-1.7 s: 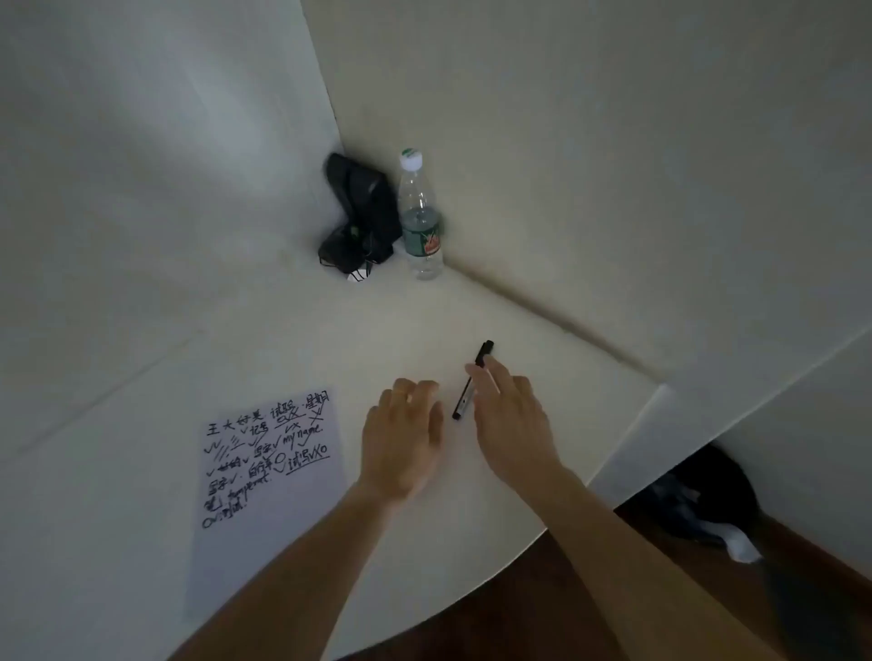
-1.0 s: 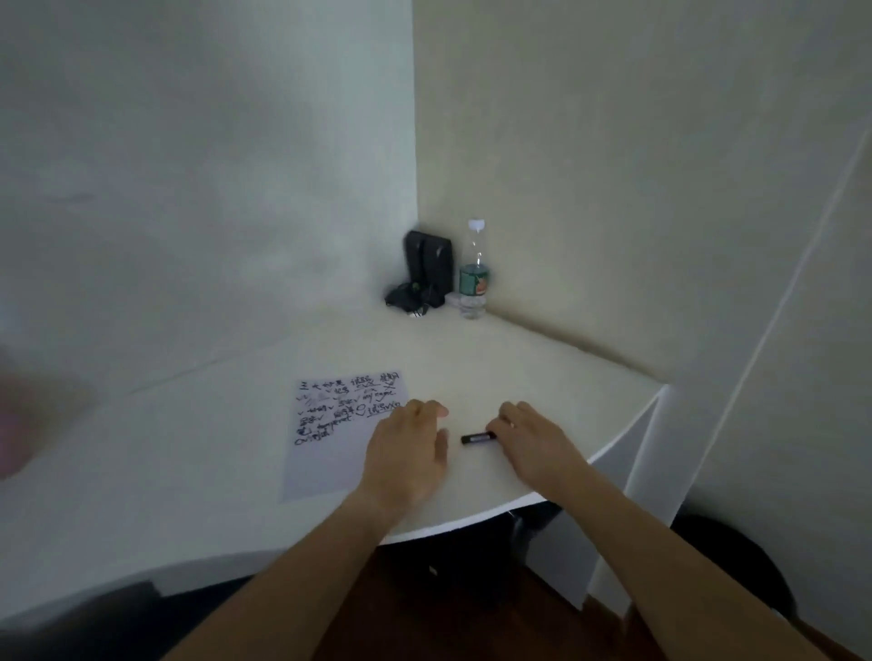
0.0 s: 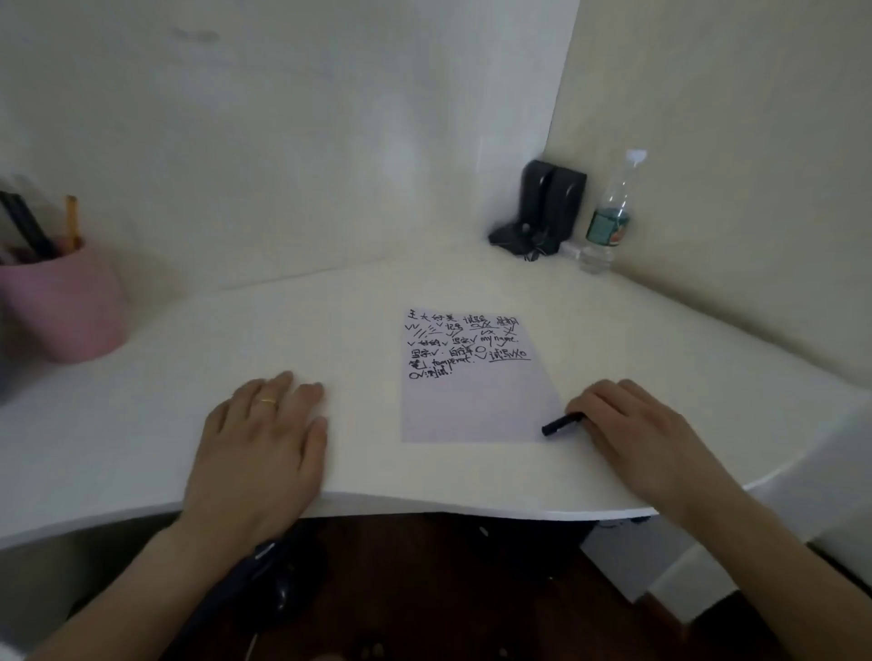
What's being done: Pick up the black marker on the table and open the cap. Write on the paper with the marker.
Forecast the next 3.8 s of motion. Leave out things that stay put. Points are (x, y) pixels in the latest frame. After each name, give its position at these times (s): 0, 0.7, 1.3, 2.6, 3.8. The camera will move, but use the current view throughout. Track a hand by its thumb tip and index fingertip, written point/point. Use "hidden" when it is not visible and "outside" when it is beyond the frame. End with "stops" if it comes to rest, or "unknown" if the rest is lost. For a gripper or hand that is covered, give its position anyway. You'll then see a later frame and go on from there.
black marker: (570, 421) (466, 284) (471, 281) (512, 345) (519, 350)
black marker cap: hidden (436, 300) (442, 301) (401, 308) (399, 308)
left hand: (314, 428)/(309, 403) (427, 301)/(425, 287) (434, 303)/(439, 299) (413, 331)/(402, 317) (415, 330)/(408, 307)
right hand: (599, 427)/(577, 419) (461, 288)/(452, 291) (464, 282)/(447, 288) (485, 356)/(484, 350) (492, 359)/(486, 356)

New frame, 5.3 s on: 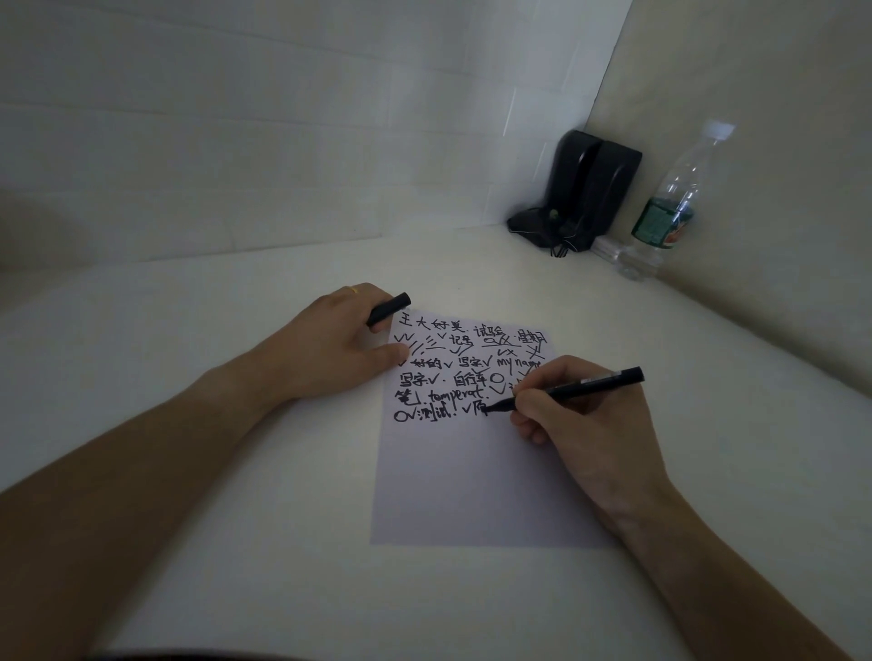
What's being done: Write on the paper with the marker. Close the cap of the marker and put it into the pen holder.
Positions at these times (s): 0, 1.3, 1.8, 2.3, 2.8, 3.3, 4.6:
black marker: (565, 391) (582, 387) (581, 389) (591, 391) (593, 356) (590, 336) (534, 360)
black marker cap: (388, 308) (389, 308) (388, 308) (388, 308) (394, 300) (430, 320) (473, 350)
left hand: (409, 341)/(396, 316) (409, 341)/(400, 312) (408, 343)/(397, 317) (408, 342)/(397, 316) (396, 307)/(394, 308) (416, 304)/(426, 329) (449, 334)/(451, 339)
right hand: (521, 400)/(518, 397) (533, 387)/(533, 390) (531, 388)/(533, 393) (539, 385)/(539, 393) (577, 344)/(555, 334) (593, 345)/(581, 327) (541, 364)/(526, 346)

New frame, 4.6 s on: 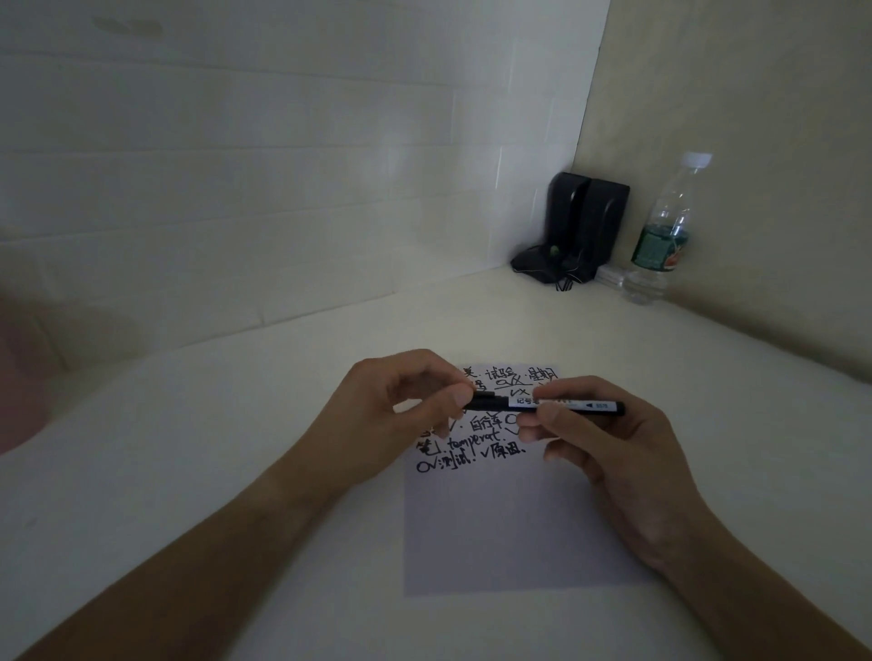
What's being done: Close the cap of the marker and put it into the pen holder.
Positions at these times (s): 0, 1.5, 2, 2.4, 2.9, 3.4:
black marker: (542, 405) outside outside outside hidden hidden
black marker cap: (484, 401) outside outside outside hidden hidden
left hand: (460, 387)/(464, 391) outside outside outside outside (368, 498)/(338, 452)
right hand: (548, 409)/(533, 392) (87, 510)/(111, 480) (79, 528)/(111, 514) (71, 527)/(104, 510) (65, 527)/(96, 513) (493, 553)/(513, 507)

